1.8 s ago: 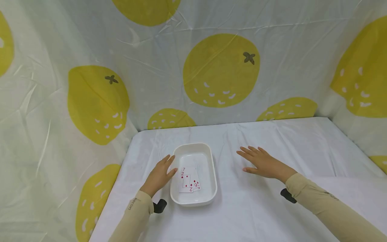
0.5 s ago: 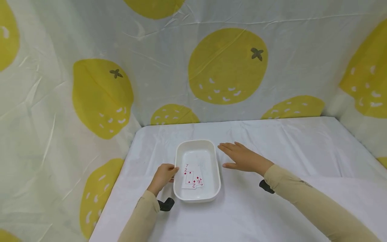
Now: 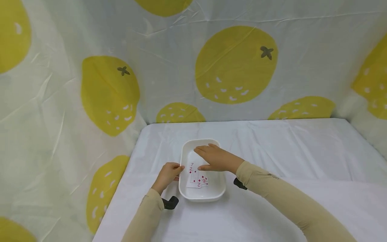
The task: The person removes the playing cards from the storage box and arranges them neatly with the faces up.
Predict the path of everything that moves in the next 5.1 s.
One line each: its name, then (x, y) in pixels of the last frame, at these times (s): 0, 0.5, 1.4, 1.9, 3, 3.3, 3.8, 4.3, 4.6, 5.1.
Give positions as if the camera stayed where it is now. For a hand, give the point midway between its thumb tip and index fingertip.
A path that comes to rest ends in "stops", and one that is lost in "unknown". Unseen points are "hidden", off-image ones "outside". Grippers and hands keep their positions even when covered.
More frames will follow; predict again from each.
two of diamonds playing card: (194, 177) (194, 177) (193, 176) (193, 167) (234, 171) stops
right hand: (201, 161) (190, 167) (197, 181) (201, 170) (240, 173) (239, 177) (237, 169) (218, 150) (200, 154) (194, 172)

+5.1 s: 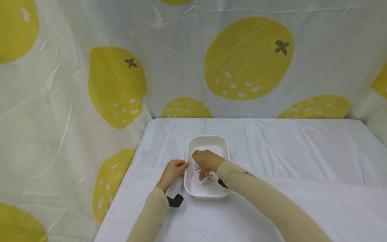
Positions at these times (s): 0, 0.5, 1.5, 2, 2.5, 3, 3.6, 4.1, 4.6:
six of diamonds playing card: (203, 173) (202, 172) (205, 161) (228, 151) (252, 162) (260, 173) stops
right hand: (200, 169) (204, 176) (208, 164) (232, 154) (257, 165) (263, 177) (256, 164) (231, 153) (205, 154)

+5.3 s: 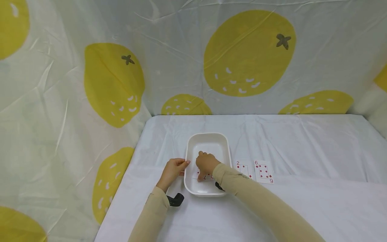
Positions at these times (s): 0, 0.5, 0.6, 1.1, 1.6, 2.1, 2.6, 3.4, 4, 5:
seven of diamonds playing card: (200, 170) (199, 169) (199, 168) (208, 157) (229, 150) (261, 158) (278, 171) stops
right hand: (204, 176) (204, 174) (205, 173) (211, 161) (235, 152) (267, 160) (284, 173) (270, 158) (225, 149) (201, 174)

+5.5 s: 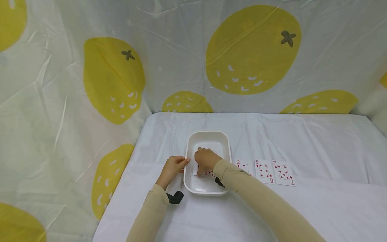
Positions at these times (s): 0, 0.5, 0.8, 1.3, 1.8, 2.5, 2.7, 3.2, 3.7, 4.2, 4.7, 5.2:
king of hearts playing card: (199, 167) (201, 157) (215, 152) (253, 153) (289, 167) (299, 174) (299, 173) (303, 176) stops
five of diamonds playing card: (212, 174) (212, 174) (212, 174) (212, 174) (212, 174) (212, 174) (212, 174) (212, 174) (212, 174) (212, 174) (212, 174) (204, 167)
right hand: (203, 170) (206, 159) (218, 154) (257, 154) (291, 166) (304, 176) (303, 175) (277, 159) (238, 149) (206, 155) (205, 170) (206, 173)

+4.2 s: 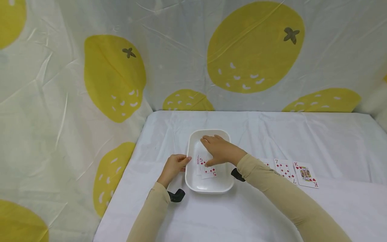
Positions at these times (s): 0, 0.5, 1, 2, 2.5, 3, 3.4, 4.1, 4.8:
five of diamonds playing card: (207, 167) (207, 167) (206, 168) (204, 164) (217, 149) (247, 146) (278, 155) (321, 173) (322, 176)
right hand: (207, 153) (206, 168) (208, 172) (207, 165) (219, 149) (251, 146) (281, 154) (323, 174) (326, 177)

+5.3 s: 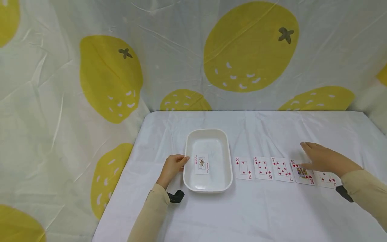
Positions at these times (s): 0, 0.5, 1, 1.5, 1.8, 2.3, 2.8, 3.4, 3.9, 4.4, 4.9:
joker playing card: (201, 164) (201, 164) (201, 164) (201, 164) (201, 164) (199, 165) (199, 165) (199, 154) (218, 147) (246, 147) hidden
right hand: (305, 157) (263, 144) (222, 143) (199, 150) (199, 158) (203, 167) (203, 168) (205, 155) (225, 147) (252, 149) unknown

